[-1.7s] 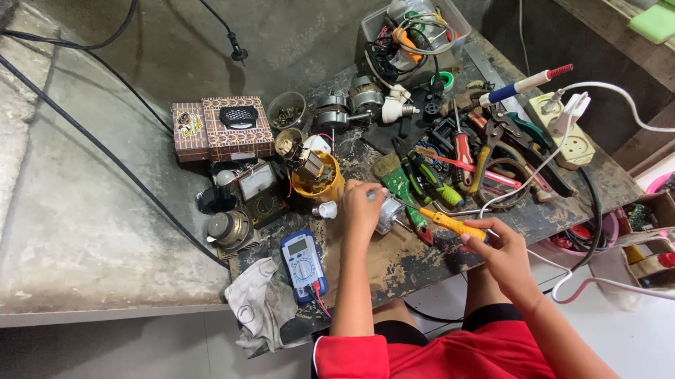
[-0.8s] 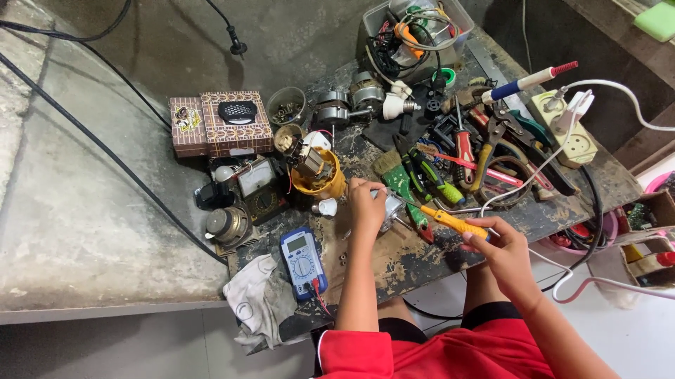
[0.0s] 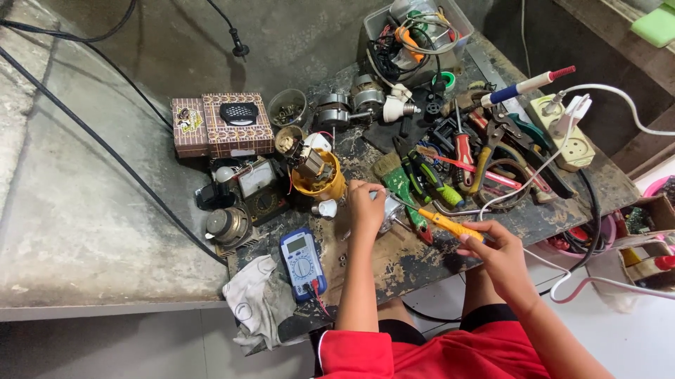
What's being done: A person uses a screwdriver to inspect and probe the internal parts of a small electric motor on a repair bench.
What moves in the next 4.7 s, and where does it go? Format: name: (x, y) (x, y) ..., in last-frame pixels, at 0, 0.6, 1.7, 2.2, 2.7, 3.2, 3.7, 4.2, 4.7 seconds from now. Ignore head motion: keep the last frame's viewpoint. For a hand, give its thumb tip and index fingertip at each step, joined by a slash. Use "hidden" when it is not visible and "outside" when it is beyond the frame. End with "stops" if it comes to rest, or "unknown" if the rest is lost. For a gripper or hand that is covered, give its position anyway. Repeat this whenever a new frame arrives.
right hand: (461, 236)/(464, 223) (461, 236)/(463, 223) (460, 239)/(455, 235) (472, 227)/(474, 216) (472, 225)/(468, 219) (454, 234)/(457, 226) (444, 243)/(445, 221) (437, 239)/(445, 225) (439, 243)/(442, 221)

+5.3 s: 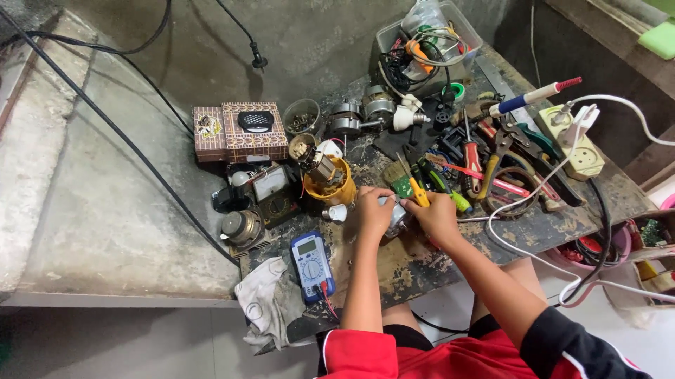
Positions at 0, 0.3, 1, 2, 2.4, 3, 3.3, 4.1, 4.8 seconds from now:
yellow-handled screwdriver: (417, 189) (414, 188) (421, 185) (438, 225) (433, 229) (433, 229) (434, 228) (440, 230) (444, 228)
right hand: (404, 203)/(410, 201) (403, 204)/(409, 204) (403, 205)/(408, 204) (439, 237)/(437, 223) (436, 243)/(432, 226) (438, 244)/(435, 227) (439, 238)/(441, 252) (446, 247)/(449, 220) (449, 244)/(450, 225)

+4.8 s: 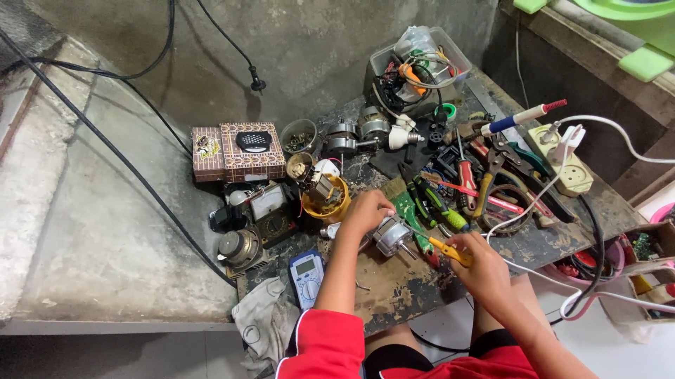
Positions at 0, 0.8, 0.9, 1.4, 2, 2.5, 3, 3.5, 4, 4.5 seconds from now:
right hand: (448, 263)/(448, 244) (442, 260)/(440, 250) (441, 261)/(445, 250) (436, 260)/(438, 260) (441, 263)/(439, 274) (464, 255)/(450, 251) (444, 270)/(447, 263) (451, 261)/(454, 251) (452, 264)/(450, 249) (457, 269)/(461, 255)

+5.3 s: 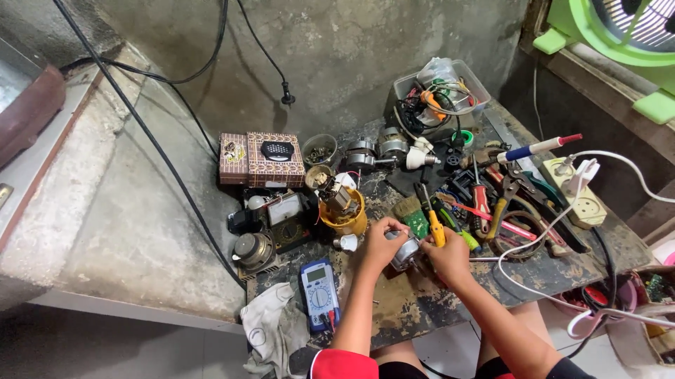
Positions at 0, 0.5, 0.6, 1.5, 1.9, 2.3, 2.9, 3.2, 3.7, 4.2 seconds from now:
yellow-handled screwdriver: (435, 223) (449, 250) (437, 260) (426, 282) (429, 286) (427, 287) (414, 285) stops
left hand: (408, 235)/(404, 234) (382, 251)/(384, 252) (386, 275)/(390, 272) (341, 304)/(344, 274) (348, 299)/(349, 278) (354, 304)/(348, 284) (373, 245)/(375, 230) (380, 246)/(383, 234) (380, 245)/(383, 241) (380, 244)/(382, 241)
right hand: (420, 245)/(428, 242) (432, 272)/(433, 272) (424, 282)/(422, 280) (427, 304)/(428, 302) (427, 307)/(432, 304) (425, 309)/(435, 308) (420, 297)/(416, 303) (422, 294)/(414, 301) (421, 292)/(415, 297) (420, 296)/(418, 291)

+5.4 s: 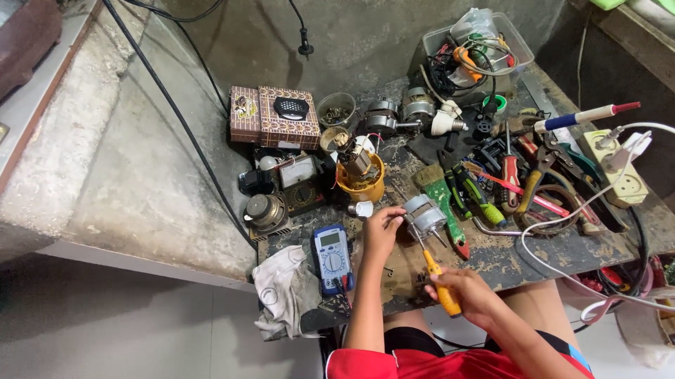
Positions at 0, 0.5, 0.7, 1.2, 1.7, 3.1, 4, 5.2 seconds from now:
yellow-handled screwdriver: (435, 268) (439, 263) (441, 263) (440, 262) (443, 263) (446, 260) (452, 256) (450, 257)
left hand: (400, 220)/(405, 212) (400, 221)/(405, 213) (400, 221)/(405, 213) (402, 222)/(406, 214) (404, 224)/(405, 215) (428, 240)/(436, 240) (449, 247)/(448, 252) (451, 246)/(451, 243)
right hand: (433, 279)/(429, 279) (453, 259)/(428, 267) (444, 268)/(438, 258) (436, 263)/(433, 261) (434, 270)/(436, 256) (459, 283)/(459, 273) (460, 286)/(470, 268) (463, 288)/(465, 272)

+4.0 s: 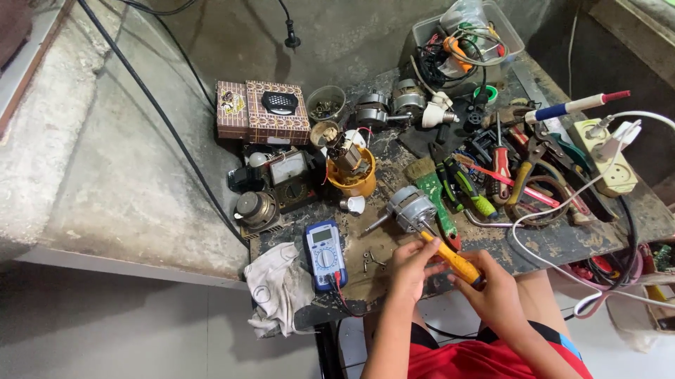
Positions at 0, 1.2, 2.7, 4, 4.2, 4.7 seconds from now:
left hand: (439, 241)/(438, 246) (440, 240)/(441, 237) (439, 250)/(434, 237) (437, 250)/(433, 236) (435, 244)/(430, 233) (428, 249)/(425, 231)
right hand: (450, 279)/(461, 261) (454, 281)/(455, 265) (446, 280)/(451, 274) (443, 281)/(449, 274) (439, 276)/(443, 269) (448, 267)/(438, 261)

